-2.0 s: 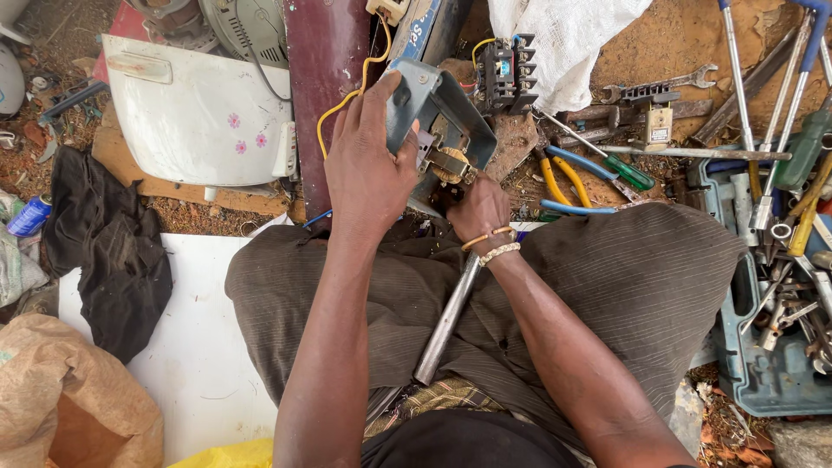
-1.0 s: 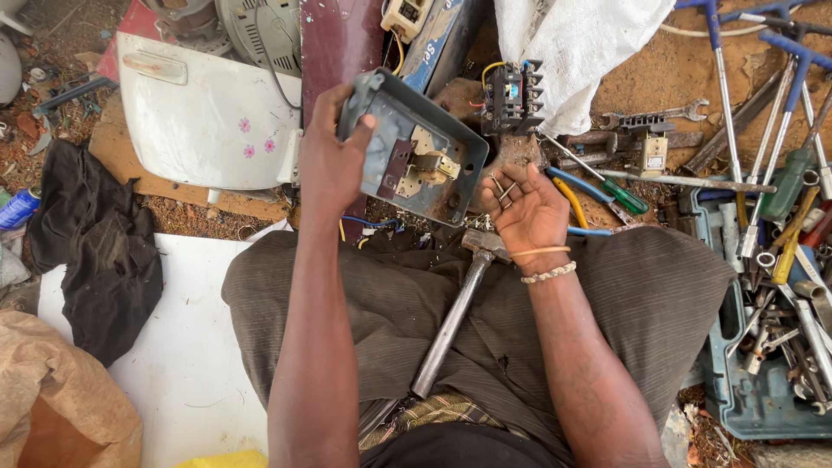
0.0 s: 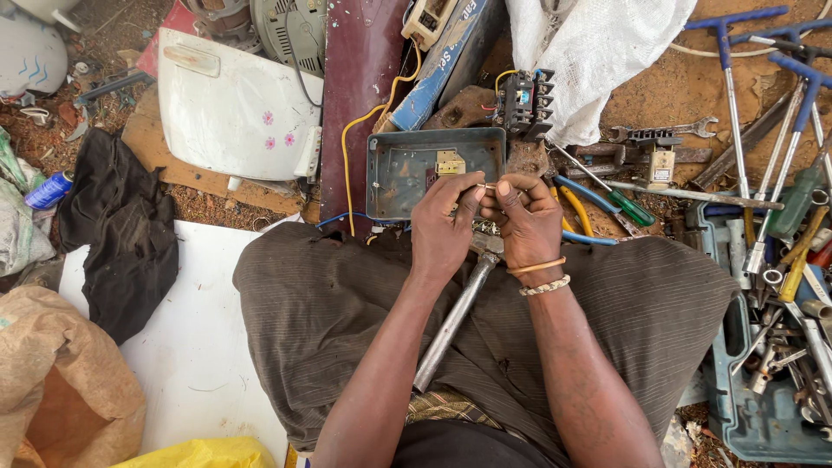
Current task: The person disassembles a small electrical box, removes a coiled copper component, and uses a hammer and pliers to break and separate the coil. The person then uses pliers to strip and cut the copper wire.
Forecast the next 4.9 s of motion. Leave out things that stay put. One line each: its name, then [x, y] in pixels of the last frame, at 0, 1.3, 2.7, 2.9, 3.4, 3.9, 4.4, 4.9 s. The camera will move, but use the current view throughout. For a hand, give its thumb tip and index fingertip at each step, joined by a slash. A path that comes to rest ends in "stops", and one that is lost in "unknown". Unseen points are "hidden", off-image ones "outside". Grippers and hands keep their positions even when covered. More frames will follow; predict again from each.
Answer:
gray metal electrical box: [433, 169] [433, 169] [433, 169] [433, 169] [433, 169] [433, 169] [433, 169] [440, 188]
tan wrapped copper coil: [449, 165] [449, 165] [449, 165] [449, 165] [449, 165] [449, 165] [449, 165] [452, 187]
thin metal pin: [485, 186] [477, 196] [460, 217] [466, 223] [457, 216] [425, 236] hidden hidden
thin metal pin: hidden hidden hidden hidden [481, 222] [461, 242] [504, 222] hidden
left hand: [480, 191]/[481, 174] [472, 214]/[468, 200] [457, 234]/[450, 225] [464, 239]/[458, 231] [452, 234]/[451, 226] [412, 263]/[403, 250] outside [413, 194]/[377, 160]
right hand: [504, 185]/[504, 179] [491, 199]/[489, 183] [479, 221]/[462, 220] [482, 217]/[470, 210] [484, 220]/[474, 186] [476, 230]/[457, 189] [535, 194]/[509, 175] [670, 165]/[667, 159]

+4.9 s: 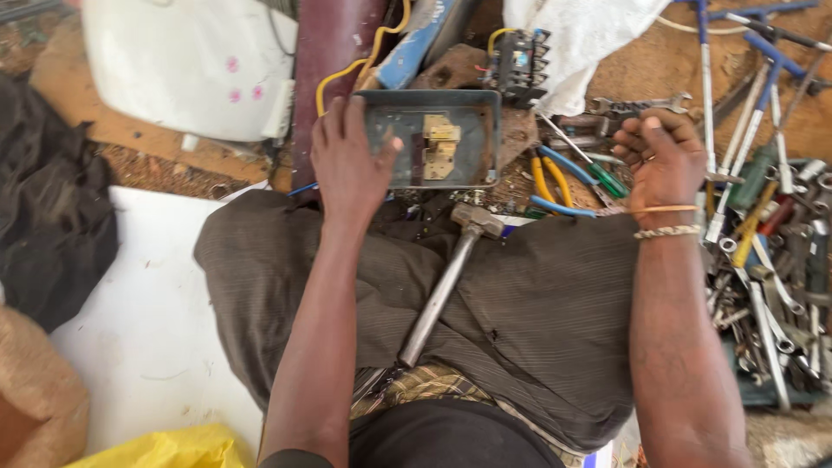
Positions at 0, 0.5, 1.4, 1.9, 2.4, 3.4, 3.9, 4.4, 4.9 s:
gray metal electrical box: [426, 138] [426, 142] [408, 127] [393, 114] [425, 91] [491, 73] [488, 68] [503, 77] [512, 68]
yellow-handled pliers: [549, 175] [549, 175] [543, 178] [560, 175] [634, 81] [513, 163] [512, 172] [498, 182] [510, 172]
tan wrapped copper coil: [439, 137] [444, 143] [432, 136] [417, 135] [434, 120] hidden hidden hidden hidden
left hand: [394, 145]/[354, 104] [361, 148]/[364, 145] [343, 137]/[327, 118] [366, 136]/[334, 110] [412, 92]/[386, 52] [489, 11]/outside [498, 14]/outside [511, 3]/outside [512, 12]/outside
right hand: [652, 120]/[650, 114] [518, 196]/[523, 209] [531, 207]/[566, 180] [568, 184]/[582, 158] [619, 110]/[635, 72] [505, 172]/[515, 150] [502, 205]/[520, 169] [508, 219]/[512, 196] [512, 207]/[522, 190]

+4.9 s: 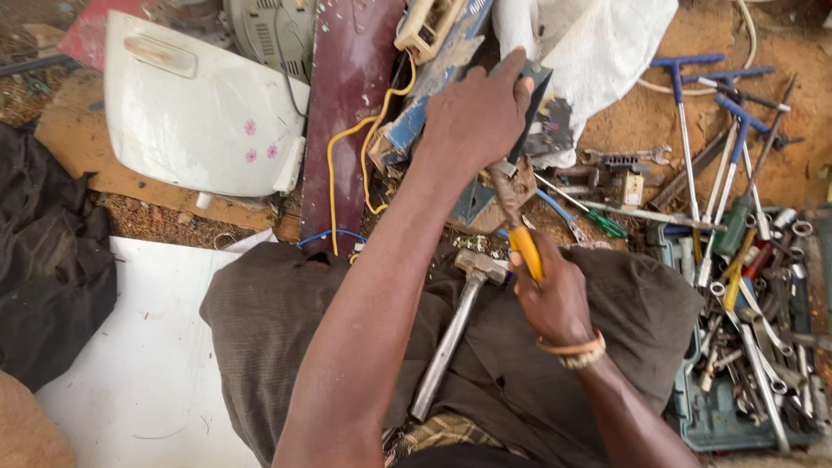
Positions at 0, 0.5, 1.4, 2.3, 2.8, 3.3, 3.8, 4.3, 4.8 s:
gray metal electrical box: [516, 134] [507, 146] [479, 161] [493, 158] [516, 147] [521, 143] [525, 139] [518, 139] [508, 159]
yellow-handled pliers: [516, 227] [573, 230] [605, 240] [581, 260] [672, 283] [550, 261] [507, 243] [539, 243] [554, 228]
left hand: [516, 87]/[511, 54] [528, 79]/[517, 44] [482, 158]/[470, 81] [509, 138]/[495, 80] [529, 95]/[534, 65] [529, 86]/[536, 57] [526, 80]/[531, 50] [526, 87]/[528, 56] [519, 142]/[499, 92]
right hand: [518, 258]/[526, 241] [544, 264]/[548, 253] [568, 267]/[574, 246] [550, 302]/[551, 278] [589, 279]/[599, 266] [533, 258]/[532, 248] [516, 275]/[528, 269] [536, 270]/[538, 268] [551, 268]/[554, 260]

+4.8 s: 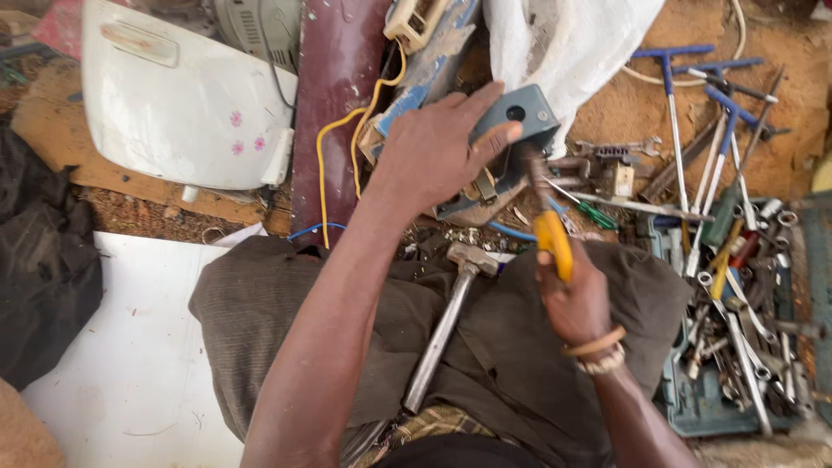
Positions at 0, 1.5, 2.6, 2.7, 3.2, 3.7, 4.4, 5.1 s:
gray metal electrical box: [501, 149] [510, 140] [501, 148] [498, 149] [505, 139] [466, 146] [427, 210] [442, 230]
yellow-handled pliers: [547, 218] [587, 292] [537, 235] [558, 226] [531, 241] [578, 217] [546, 201] [546, 201]
tan wrapped copper coil: hidden [490, 175] [492, 185] [490, 181] [486, 180] [483, 179] [549, 252] hidden
left hand: [511, 132]/[492, 82] [506, 77]/[497, 83] [523, 112]/[471, 103] [516, 110]/[466, 102] [524, 111]/[477, 81] [450, 115]/[407, 81] [373, 197]/[362, 187] [369, 241]/[364, 227]
right hand: [544, 259]/[547, 250] [550, 283]/[560, 263] [541, 270]/[550, 259] [554, 263]/[555, 255] [547, 271]/[552, 241] [566, 213]/[563, 214] [623, 238]/[597, 229] [530, 229]/[541, 183]

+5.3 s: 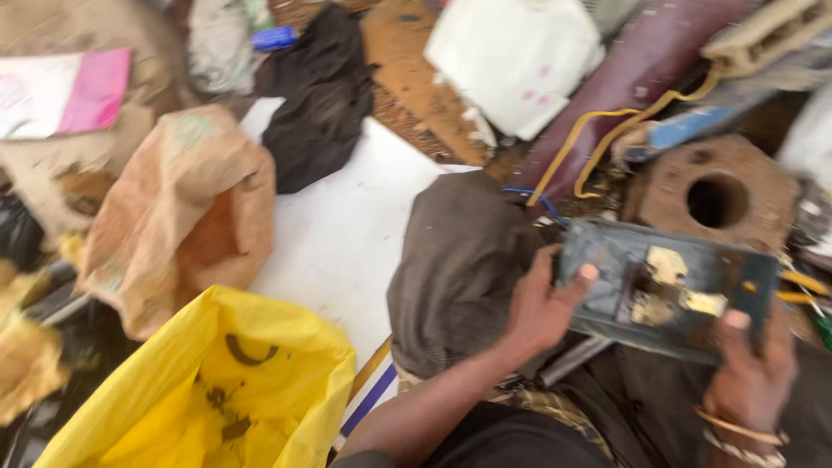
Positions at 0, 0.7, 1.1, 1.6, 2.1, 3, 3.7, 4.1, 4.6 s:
gray metal electrical box: [666, 291] [359, 367] [216, 402] hidden hidden hidden hidden hidden hidden
tan wrapped copper coil: hidden hidden hidden hidden hidden [789, 340] [742, 309] [698, 287] [655, 252]
left hand: [592, 273]/[563, 247] [223, 314]/[184, 289] [179, 333]/[167, 346] [520, 262]/[515, 246] [646, 308]/[672, 286] [655, 266]/[668, 221] [579, 309]/[560, 295] [696, 312]/[671, 290] [645, 254]/[657, 235]

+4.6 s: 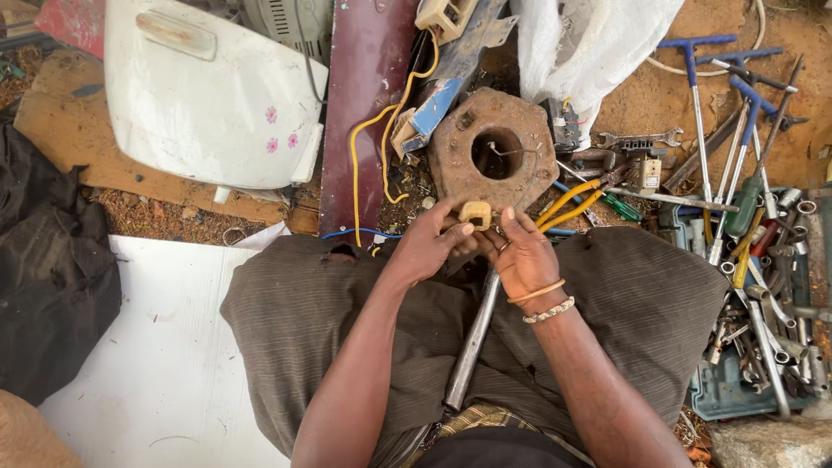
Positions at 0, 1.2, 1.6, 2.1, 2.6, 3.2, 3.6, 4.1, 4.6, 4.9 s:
steel-handled hammer: [478, 328] [478, 328] [478, 328] [478, 328] [478, 328] [472, 318] [513, 299] [512, 248] [506, 232] [507, 224]
tan wrapped copper coil: [476, 214] [603, 204] [542, 248] [494, 253] [497, 280] [428, 202] [431, 198] stops
small brass terminal piece: hidden [453, 209] [436, 223] hidden hidden hidden hidden hidden hidden hidden
left hand: [469, 223]/[470, 196] [455, 218]/[456, 201] [425, 244]/[423, 228] [230, 411]/[189, 399] [500, 288]/[496, 273] [438, 202]/[421, 187] [436, 194]/[426, 192] [439, 191]/[434, 189] stops
right hand: [511, 214]/[496, 208] [652, 204]/[636, 199] [579, 242]/[568, 239] [533, 251]/[525, 245] [543, 264]/[534, 262] [468, 294]/[489, 252] [507, 278]/[513, 262] [495, 274]/[527, 222] [490, 259]/[519, 212] [502, 263]/[527, 214]

